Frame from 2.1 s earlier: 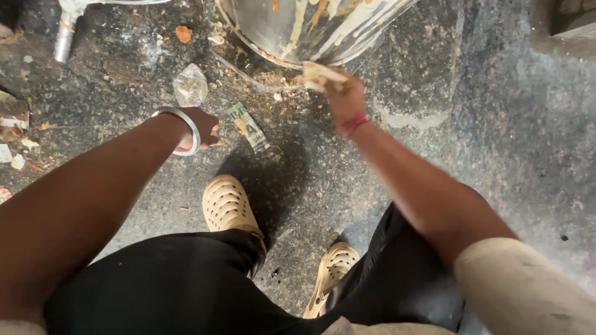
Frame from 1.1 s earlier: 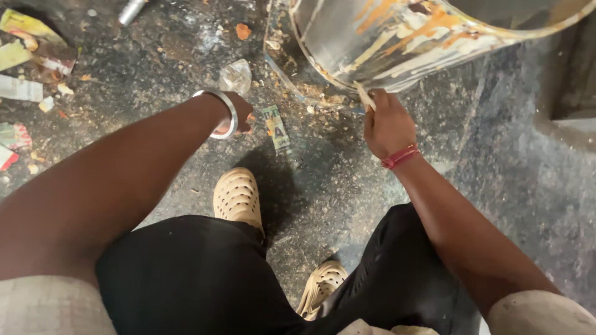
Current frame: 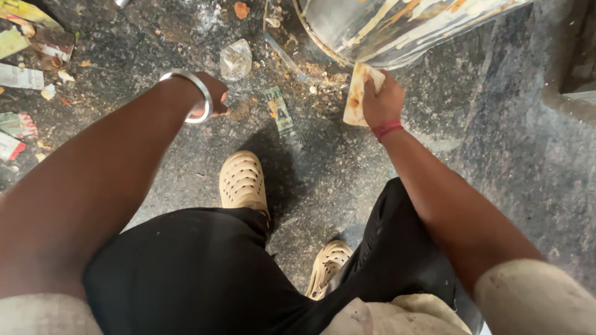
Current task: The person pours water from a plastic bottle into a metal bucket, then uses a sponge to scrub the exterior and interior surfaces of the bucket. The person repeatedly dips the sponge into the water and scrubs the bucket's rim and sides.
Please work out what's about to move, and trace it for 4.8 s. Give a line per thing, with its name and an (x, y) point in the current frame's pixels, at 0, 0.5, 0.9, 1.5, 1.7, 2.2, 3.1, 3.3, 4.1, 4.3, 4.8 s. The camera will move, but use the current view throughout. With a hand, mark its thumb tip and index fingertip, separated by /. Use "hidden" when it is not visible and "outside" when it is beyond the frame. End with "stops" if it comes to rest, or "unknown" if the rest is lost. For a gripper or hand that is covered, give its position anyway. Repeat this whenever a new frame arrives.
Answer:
stained white plastic scraper: (360, 94) (330, 89) (307, 67) (287, 57) (311, 82) (292, 53) outside (273, 19) (333, 66) (352, 84) (264, 27)
left hand: (230, 114)/(218, 106) (245, 129)/(232, 120) (247, 133)/(234, 124) (245, 130)/(229, 122) (242, 115)/(233, 106) (224, 123)/(213, 116) (211, 139)/(203, 126) (206, 137)/(200, 122) (212, 132)/(206, 121) (202, 127)/(197, 114) (184, 138)/(137, 113)
right hand: (363, 69)/(369, 62) (344, 51)/(352, 59) (333, 41)/(343, 46) (291, 38)/(299, 35) (310, 62)/(312, 47) (286, 55)/(271, 43) (247, 8)/outside (274, 28)/(250, 12) (318, 99)/(317, 90) (357, 96)/(347, 87) (278, 38)/(262, 19)

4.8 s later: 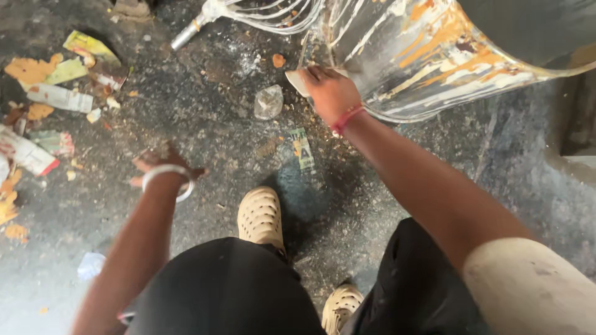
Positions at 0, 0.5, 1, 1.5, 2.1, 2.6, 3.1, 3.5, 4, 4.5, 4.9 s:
stained white plastic scraper: (302, 80) (294, 46) (296, 27) (299, 8) (327, 84) (347, 139) (459, 151) (451, 130) (454, 122) (447, 125) (439, 115)
left hand: (210, 170)/(169, 144) (210, 192)/(146, 159) (209, 193)/(146, 161) (211, 190)/(149, 157) (211, 194)/(150, 160) (203, 195)/(144, 161) (186, 159)/(178, 112) (315, 221)/(309, 174) outside outside outside
right hand: (313, 90)/(301, 74) (303, 46)/(298, 39) (308, 42)/(310, 46) (308, 17)/(307, 23) (311, 25)/(315, 16) (350, 147)/(349, 139) (463, 145)/(459, 141) (462, 115)/(456, 109) (459, 112)/(460, 105) (450, 118)/(450, 109) (443, 109)/(451, 95)

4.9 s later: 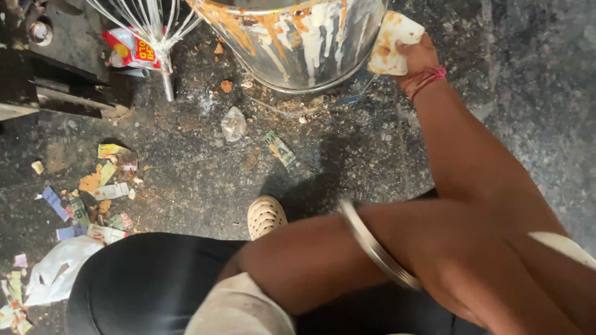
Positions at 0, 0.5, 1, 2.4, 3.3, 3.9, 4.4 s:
stained white plastic scraper: (395, 44) (402, 11) outside (391, 41) outside (364, 73) outside
left hand: outside (250, 156)/(248, 137) (249, 131)/(265, 104) (258, 120)/(275, 93) (265, 142)/(282, 117) (315, 244)/(312, 240) (351, 210)/(351, 204)
right hand: (393, 36)/(397, 15) outside outside (397, 8)/outside outside (368, 73)/(381, 66) outside

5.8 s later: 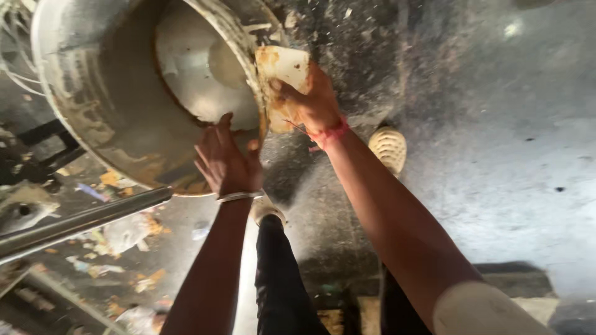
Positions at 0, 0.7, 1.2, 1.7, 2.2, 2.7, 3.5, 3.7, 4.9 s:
stained white plastic scraper: (283, 87) (283, 64) (288, 31) (284, 25) (275, 48) (280, 80) (287, 41) (256, 27) outside
left hand: (258, 134)/(229, 115) (261, 138)/(237, 117) (265, 141)/(239, 117) (265, 141)/(240, 116) (267, 139)/(243, 118) (267, 135)/(244, 115) (268, 136)/(244, 115) (269, 137)/(245, 115) (273, 141)/(240, 117)
right hand: (271, 78)/(278, 56) (271, 62)/(276, 37) (275, 32)/(274, 16) (263, 27)/(259, 0) (262, 52)/(263, 21) (274, 78)/(275, 47) (275, 50)/(270, 26) (263, 34)/(251, 7) outside

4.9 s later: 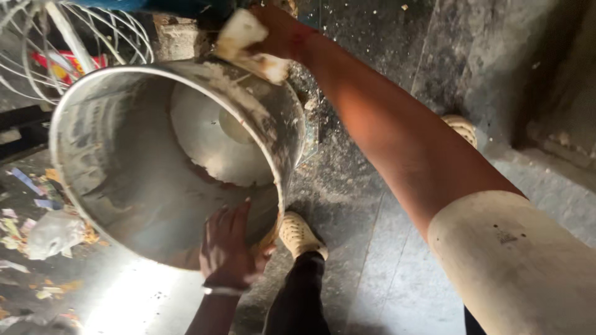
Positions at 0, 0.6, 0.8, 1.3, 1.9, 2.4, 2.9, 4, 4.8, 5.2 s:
stained white plastic scraper: (250, 47) (238, 101) (307, 90) (229, 59) (250, 64) (252, 91) (263, 74) hidden (304, 123) (313, 136)
left hand: (274, 240)/(245, 200) (283, 243)/(250, 204) (281, 242)/(251, 203) (283, 241)/(253, 204) (281, 240)/(255, 205) (285, 236)/(252, 202) (283, 233)/(253, 203) (283, 230)/(255, 200) (280, 232)/(256, 200) (274, 235)/(252, 196)
right hand: (240, 52)/(231, 19) (229, 112)/(213, 85) (293, 105)/(286, 81) (236, 57)/(229, 44) (232, 70)/(231, 38) (245, 83)/(260, 28) (243, 81)/(252, 40) unknown

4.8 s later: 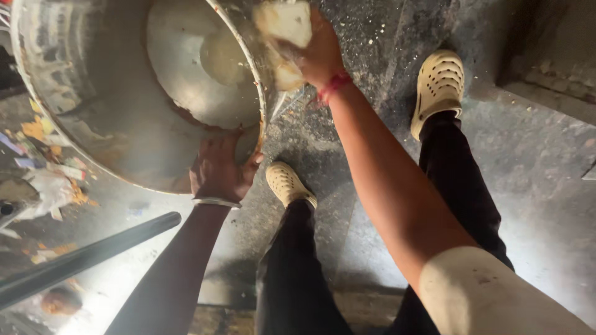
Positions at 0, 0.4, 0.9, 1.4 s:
stained white plastic scraper: (284, 42) (294, 57) (279, 70) (268, 130)
left hand: (263, 155)/(239, 128) (257, 155)/(235, 123) (257, 146)/(235, 120) (246, 134)/(233, 115)
right hand: (267, 43)/(280, 11) (275, 50)/(278, 26) (279, 67)/(295, 39) (265, 136)/(289, 120)

